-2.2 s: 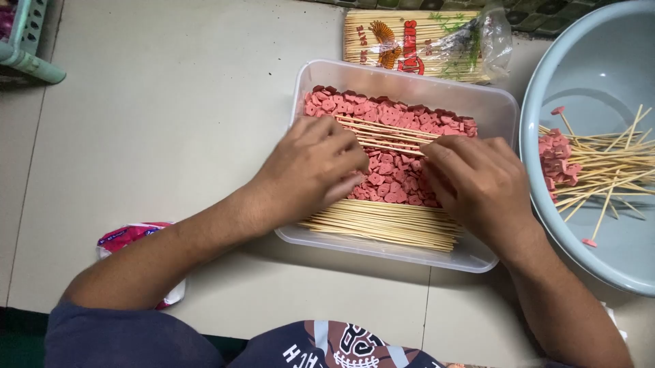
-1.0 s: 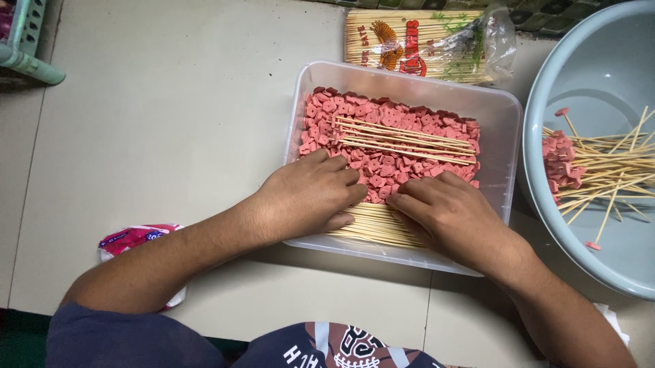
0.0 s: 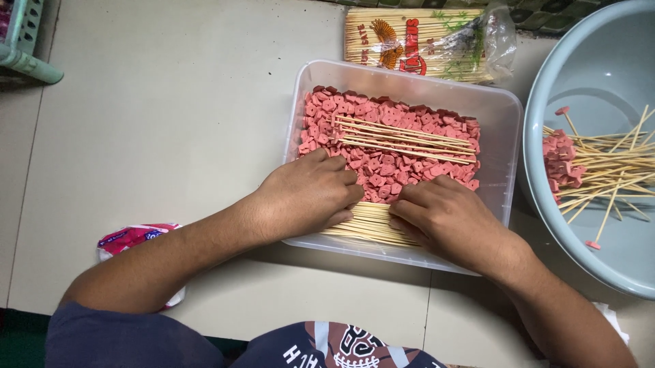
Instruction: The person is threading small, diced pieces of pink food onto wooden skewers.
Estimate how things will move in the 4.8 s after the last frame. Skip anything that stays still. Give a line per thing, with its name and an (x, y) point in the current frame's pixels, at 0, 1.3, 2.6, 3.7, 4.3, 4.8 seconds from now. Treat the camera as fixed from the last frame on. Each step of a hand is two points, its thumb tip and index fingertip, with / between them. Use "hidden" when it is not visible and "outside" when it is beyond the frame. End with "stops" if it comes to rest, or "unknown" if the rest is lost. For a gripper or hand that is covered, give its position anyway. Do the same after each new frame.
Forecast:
wooden skewer: hidden (447, 193) (472, 189) stops
left hand: (344, 214)/(349, 195) (372, 184)/(362, 168) (338, 179)/(341, 161) (360, 175)/(360, 168) (368, 176)/(371, 168) (370, 183)/(376, 171)
right hand: (401, 220)/(400, 213) (431, 184)/(428, 178) (422, 178)/(418, 167) (419, 183)/(417, 175) (424, 184)/(420, 174) (429, 182)/(423, 173)

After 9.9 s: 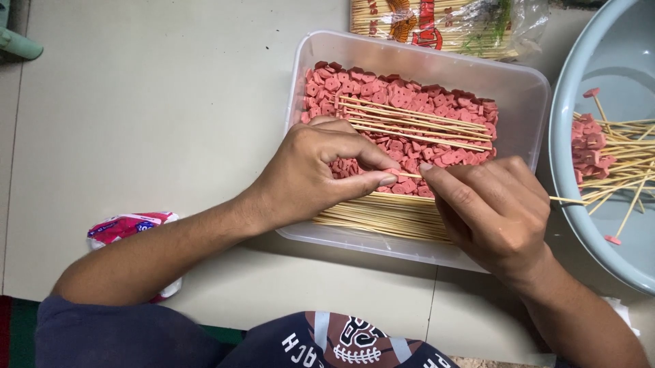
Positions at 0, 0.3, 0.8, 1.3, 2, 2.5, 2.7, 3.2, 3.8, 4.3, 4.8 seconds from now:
wooden skewer: (489, 187) (491, 189) (491, 190) (490, 187) (425, 125) (415, 122) (417, 122) hidden hidden hidden hidden
left hand: (382, 180)/(385, 173) (382, 181)/(386, 175) (387, 183)/(390, 179) (382, 191)/(402, 150) (346, 122)/(348, 113) (348, 120)/(344, 109) (346, 120)/(347, 102) (382, 182)/(389, 168) (360, 206)/(364, 193) (351, 206)/(352, 193) (352, 202)/(350, 189)
right hand: (432, 179)/(429, 170) (432, 181)/(428, 171) (429, 184)/(426, 172) (432, 174)/(429, 164) (464, 136)/(456, 126) (453, 140)/(450, 131) (460, 140)/(451, 125) (436, 176)/(434, 171) (403, 204)/(401, 195) (402, 208)/(406, 205) (401, 207)/(404, 205)

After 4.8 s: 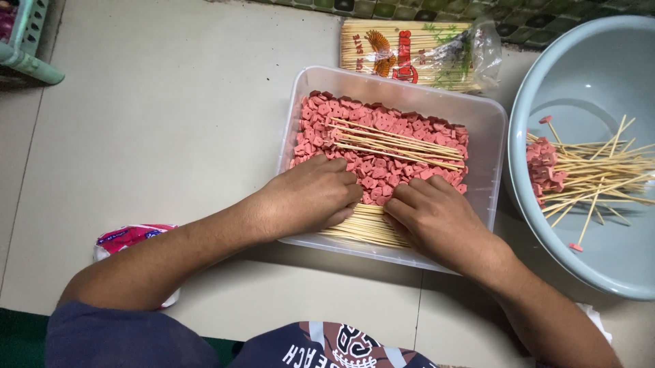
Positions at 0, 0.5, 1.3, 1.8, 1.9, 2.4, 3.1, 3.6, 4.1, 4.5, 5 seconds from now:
wooden skewer: hidden (391, 198) (424, 178) (430, 186) (428, 186) (423, 188) (433, 192) (441, 190) (445, 191) (446, 193) (439, 192)
left hand: (347, 212)/(345, 200) (362, 198)/(357, 186) (371, 169)/(373, 160) (370, 182)/(378, 169) (367, 184)/(375, 167) (340, 178)/(363, 159) (343, 184)/(363, 161) (346, 190)/(348, 167) (344, 191)/(347, 170) (344, 193)/(351, 176) (358, 164)/(360, 158)
right hand: (392, 216)/(395, 213) (392, 202)/(400, 202) (418, 181)/(412, 174) (412, 181)/(409, 175) (409, 182)/(405, 176) (404, 189)/(397, 178) (406, 188)/(398, 182) (415, 188)/(404, 177) (410, 189)/(402, 179) (406, 192)/(403, 186) (421, 187)/(410, 174)

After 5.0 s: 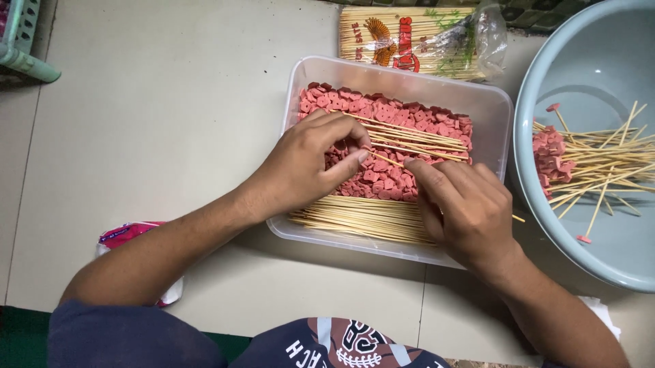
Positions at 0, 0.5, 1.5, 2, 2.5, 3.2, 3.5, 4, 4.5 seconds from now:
wooden skewer: (443, 184) (444, 184) (443, 183) (448, 182) (410, 133) (401, 144) (400, 153) stops
small pink food piece: (363, 149) (367, 148) (362, 157) (364, 156) (328, 110) hidden hidden hidden hidden
left hand: (361, 158)/(362, 151) (360, 154)/(364, 147) (371, 169)/(364, 148) (364, 159)/(361, 152) (316, 100)/(319, 104) (313, 127)/(315, 119) (320, 127)/(316, 118) (324, 127)/(315, 116) (321, 126)/(321, 107)
right hand: (425, 179)/(413, 166) (428, 176)/(412, 163) (422, 178)/(407, 167) (420, 179)/(410, 165) (455, 137)/(450, 132) (444, 157)/(439, 143) (444, 155)/(439, 144) (440, 157)/(437, 142) (441, 152)/(440, 134)

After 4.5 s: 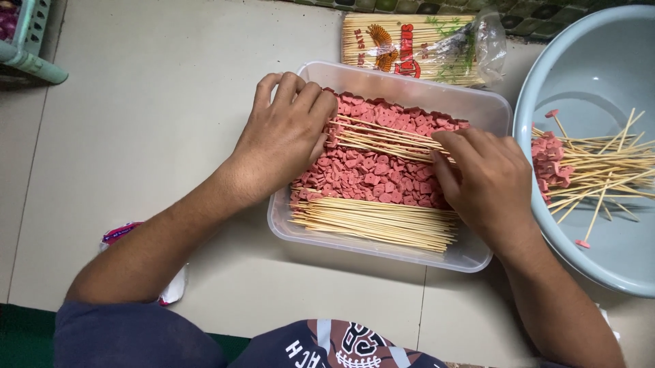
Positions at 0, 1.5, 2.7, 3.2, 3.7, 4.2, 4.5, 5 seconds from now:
wooden skewer: hidden hidden hidden hidden (451, 176) (466, 186) stops
left hand: (323, 126)/(323, 107) (356, 211)/(356, 190) (370, 182)/(361, 170) (351, 193)/(355, 178) (368, 161)/(366, 154) (378, 177)/(376, 171) (355, 177)/(366, 159) (342, 171)/(349, 169)
right hand: (442, 152)/(441, 135) (395, 211)/(392, 204) (401, 194)/(396, 182) (397, 198)/(399, 195) (428, 173)/(421, 170) (415, 180)/(414, 174) (420, 174)/(416, 168) (416, 175)/(414, 169)

